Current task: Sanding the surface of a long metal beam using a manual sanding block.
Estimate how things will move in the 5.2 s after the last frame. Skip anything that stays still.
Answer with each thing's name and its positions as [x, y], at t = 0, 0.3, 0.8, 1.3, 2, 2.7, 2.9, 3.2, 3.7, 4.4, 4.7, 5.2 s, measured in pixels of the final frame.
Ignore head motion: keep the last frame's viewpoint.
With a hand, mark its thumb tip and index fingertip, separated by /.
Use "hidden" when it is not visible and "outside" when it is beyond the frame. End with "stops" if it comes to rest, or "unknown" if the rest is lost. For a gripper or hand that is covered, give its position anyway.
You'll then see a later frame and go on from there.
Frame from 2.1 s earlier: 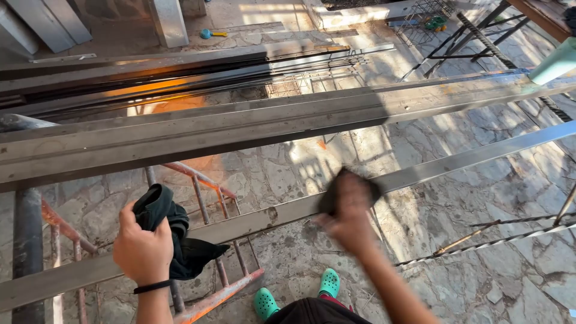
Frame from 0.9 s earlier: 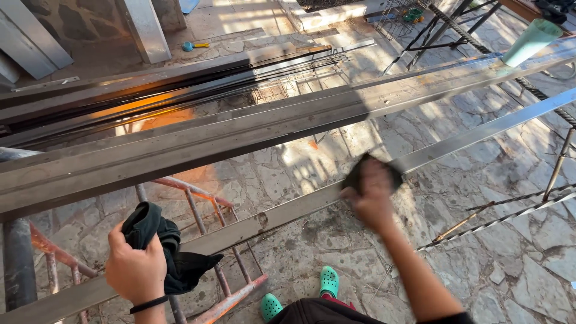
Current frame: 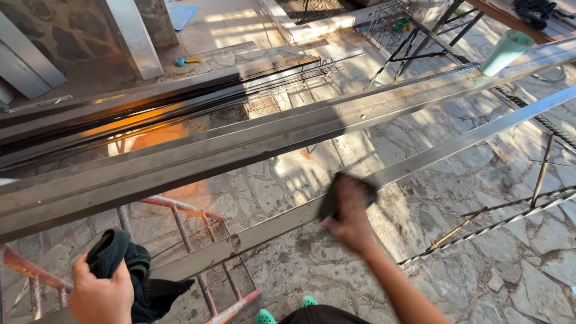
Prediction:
black sanding pad: [347, 196] [296, 226] [288, 235] [307, 229] [371, 188] [206, 273] [302, 217] [217, 271] [260, 239] [225, 261] [190, 283] [246, 250]
dark green cloth rag: [133, 274] [130, 275] [128, 275] [124, 277] [130, 274] [152, 266] [137, 277] [144, 276] [141, 274] stops
left hand: [115, 259]/[94, 256] [114, 259]/[88, 256] [112, 257]/[86, 256] [108, 258]/[81, 258] [108, 255]/[88, 252] [136, 247]/[118, 242] [115, 262]/[93, 255] [125, 262]/[103, 250] [123, 258]/[101, 250] [120, 259]/[101, 251] stops
right hand: [326, 219]/[339, 179] [265, 274]/[283, 208] [264, 284]/[272, 219] [282, 277]/[294, 213] [348, 206]/[364, 169] outside/[183, 265] [268, 246]/[294, 200] outside/[204, 257] [227, 277]/[256, 223] [199, 320]/[212, 250] outside/[176, 267] [219, 299]/[239, 238]

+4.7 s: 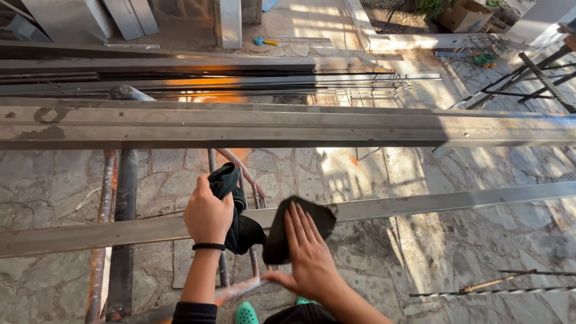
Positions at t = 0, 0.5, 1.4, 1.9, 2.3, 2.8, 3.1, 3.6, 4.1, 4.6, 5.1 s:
black sanding pad: [298, 229] [342, 218] [313, 208] [361, 198] [364, 197] [420, 200] [362, 217] [321, 207] [361, 202] [337, 207] [323, 215]
right hand: [262, 279]/[287, 211] [306, 253]/[339, 207] [274, 200]/[297, 177] [326, 169]/[344, 163] [331, 168]/[352, 164] [388, 167]/[416, 170] [320, 207]/[351, 177] [275, 193]/[295, 169] [339, 190]/[328, 169] [292, 178]/[318, 164] [274, 197]/[302, 168]

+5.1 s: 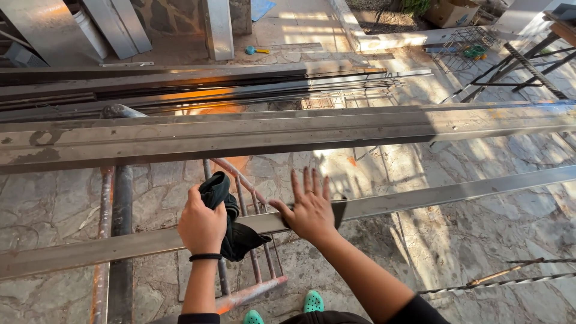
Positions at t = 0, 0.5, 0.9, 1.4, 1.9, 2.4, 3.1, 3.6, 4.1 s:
black sanding pad: [315, 214] [356, 201] [362, 206] [333, 209] [312, 230] [352, 212] [319, 213] [337, 198] [414, 199]
dark green cloth rag: [229, 218] [231, 216] [230, 218] [227, 219] [230, 216] [230, 217] [238, 209] [239, 210] [238, 215]
left hand: [217, 199]/[201, 189] [218, 199]/[203, 188] [219, 200]/[203, 189] [215, 201]/[203, 188] [219, 197]/[202, 187] [220, 199]/[203, 189] [229, 197]/[209, 183] [232, 199]/[209, 184] [228, 201]/[211, 188]
right hand: [265, 201]/[292, 171] [312, 184]/[340, 166] [322, 194]/[327, 190] [286, 200]/[323, 173] [268, 253]/[295, 206] [312, 219]/[338, 187] [270, 204]/[302, 176] [293, 185]/[321, 170] [374, 170]/[401, 177]

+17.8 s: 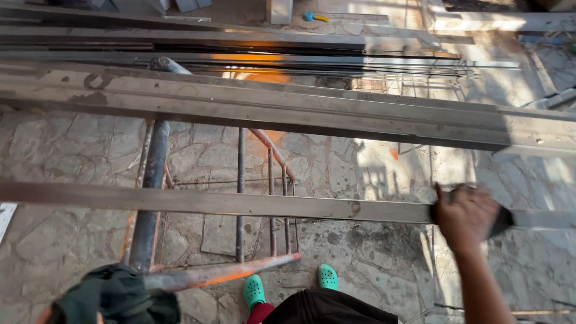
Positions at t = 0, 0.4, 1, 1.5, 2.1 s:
black sanding pad: [472, 217] [258, 199] [270, 198] [321, 204] [352, 201]
dark green cloth rag: hidden [94, 195] [122, 180] stops
right hand: [437, 188]/[447, 192] [215, 201]/[251, 161] [230, 183]/[266, 180] [285, 184]/[300, 189] [325, 182]/[324, 174]

